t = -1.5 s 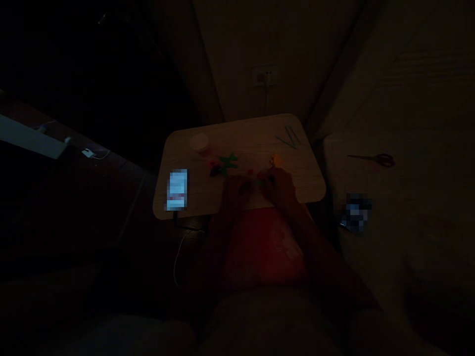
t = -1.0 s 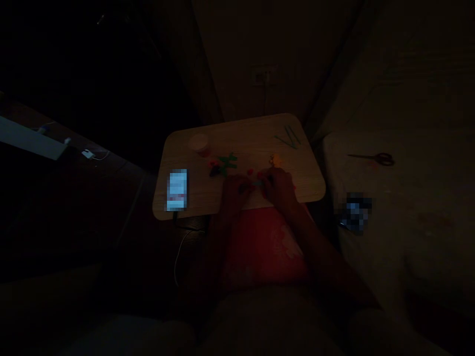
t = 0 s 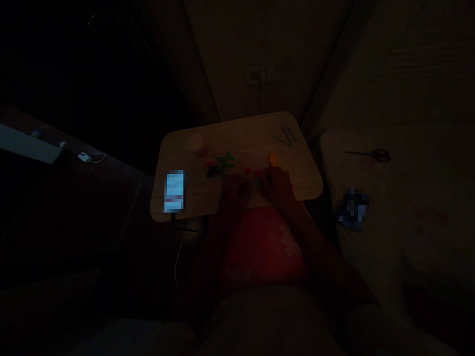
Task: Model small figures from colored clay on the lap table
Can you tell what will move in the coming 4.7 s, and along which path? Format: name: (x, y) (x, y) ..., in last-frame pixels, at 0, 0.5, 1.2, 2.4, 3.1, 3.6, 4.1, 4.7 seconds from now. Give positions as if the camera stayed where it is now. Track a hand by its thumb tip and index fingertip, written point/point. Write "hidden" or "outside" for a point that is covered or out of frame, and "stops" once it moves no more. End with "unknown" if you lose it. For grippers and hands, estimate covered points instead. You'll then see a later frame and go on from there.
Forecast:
green plastic sculpting tool: (254, 181) (253, 180) (253, 179) (254, 185) (255, 172) (253, 182) (251, 192) (251, 192)
red clay figure: (244, 187) (241, 185) (240, 185) (244, 187) (241, 178) (238, 180) stops
left hand: (250, 185)/(251, 183) (249, 185)/(249, 180) (250, 184)/(248, 183) (253, 189)/(251, 185) (243, 177)/(240, 175) (238, 178)/(235, 176) (251, 180)/(249, 178) (246, 180)/(245, 178)
right hand: (259, 174)/(262, 180) (259, 174)/(261, 180) (260, 173)/(263, 179) (259, 178)/(260, 182) (262, 178)/(256, 177) (244, 184)/(241, 184) (276, 178)/(270, 177) (264, 186)/(261, 186)

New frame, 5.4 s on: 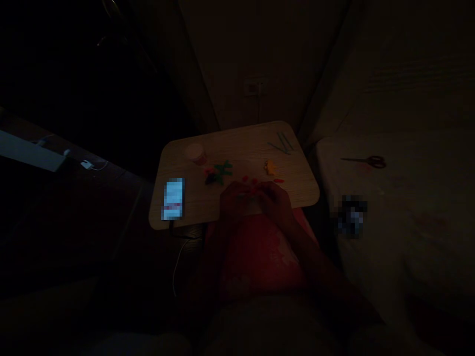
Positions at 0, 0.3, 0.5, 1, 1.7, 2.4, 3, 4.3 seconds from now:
left hand: (253, 193)/(254, 191) (254, 194)/(254, 195) (256, 195)/(256, 191) (254, 196)/(256, 195) (254, 197)/(254, 196) (254, 203)/(256, 195) (255, 200)/(255, 196) (255, 199)/(259, 195)
right hand: (257, 192)/(255, 190) (255, 193)/(256, 192) (255, 193)/(256, 197) (253, 195)/(253, 196) (254, 196)/(253, 201) (250, 199)/(251, 201) (249, 200)/(249, 200) (255, 194)/(257, 203)

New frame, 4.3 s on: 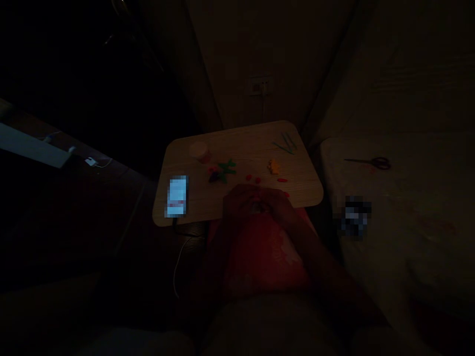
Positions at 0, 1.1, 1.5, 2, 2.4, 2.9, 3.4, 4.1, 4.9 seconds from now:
right hand: (259, 193)/(260, 202) (256, 198)/(258, 199) (257, 199)/(259, 201) (257, 200)/(257, 201) (257, 199)/(256, 198) (259, 201)/(258, 201) stops

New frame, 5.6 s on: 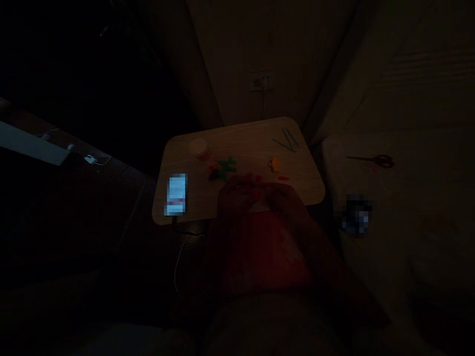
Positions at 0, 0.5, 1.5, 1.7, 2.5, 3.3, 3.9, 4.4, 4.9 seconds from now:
green plastic sculpting tool: hidden hidden (266, 196) (270, 196) (256, 190) (256, 187) stops
red clay figure: (255, 193) (246, 192) (241, 193) stops
left hand: (260, 197)/(260, 192) (250, 191)/(246, 189) stops
right hand: (263, 188)/(256, 190) (252, 197)/(252, 194) (284, 197)/(277, 192) (283, 194)/(274, 191) (255, 184)/(266, 196) (257, 182)/(264, 184) (257, 181)/(263, 183) stops

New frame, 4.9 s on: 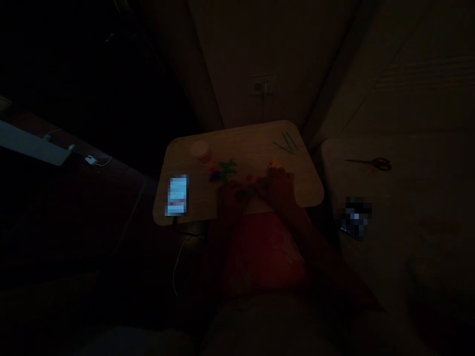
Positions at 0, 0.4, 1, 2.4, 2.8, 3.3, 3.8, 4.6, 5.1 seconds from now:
left hand: (249, 195)/(247, 191) (249, 194)/(247, 190) (248, 193)/(247, 191) (250, 197)/(247, 195) (249, 197)/(247, 196) (238, 191)/(236, 190) (246, 192)/(245, 188) (248, 196)/(249, 191) (246, 196)/(245, 192)
right hand: (254, 183)/(261, 183) (254, 181)/(261, 182) (257, 179)/(263, 182) (263, 185)/(264, 195) (265, 180)/(265, 190) (251, 190)/(255, 183) (259, 187)/(255, 184) (259, 187)/(262, 194) (256, 185)/(259, 190)

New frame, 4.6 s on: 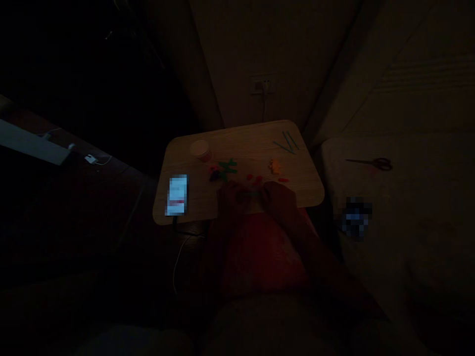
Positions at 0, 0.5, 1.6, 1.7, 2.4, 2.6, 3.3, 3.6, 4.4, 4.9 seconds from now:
green plastic sculpting tool: (254, 195) (252, 192) (251, 192) (251, 189) (253, 186) (254, 185) (254, 192) (257, 192) (254, 191) (262, 185)
right hand: (260, 187)/(263, 195) (256, 185)/(259, 190) (253, 184)/(257, 189) (253, 182)/(257, 188) (250, 184)/(256, 188) (257, 178)/(262, 186) (257, 185)/(261, 188) (255, 186)/(261, 190) (256, 185)/(260, 190) (268, 177)/(270, 187)

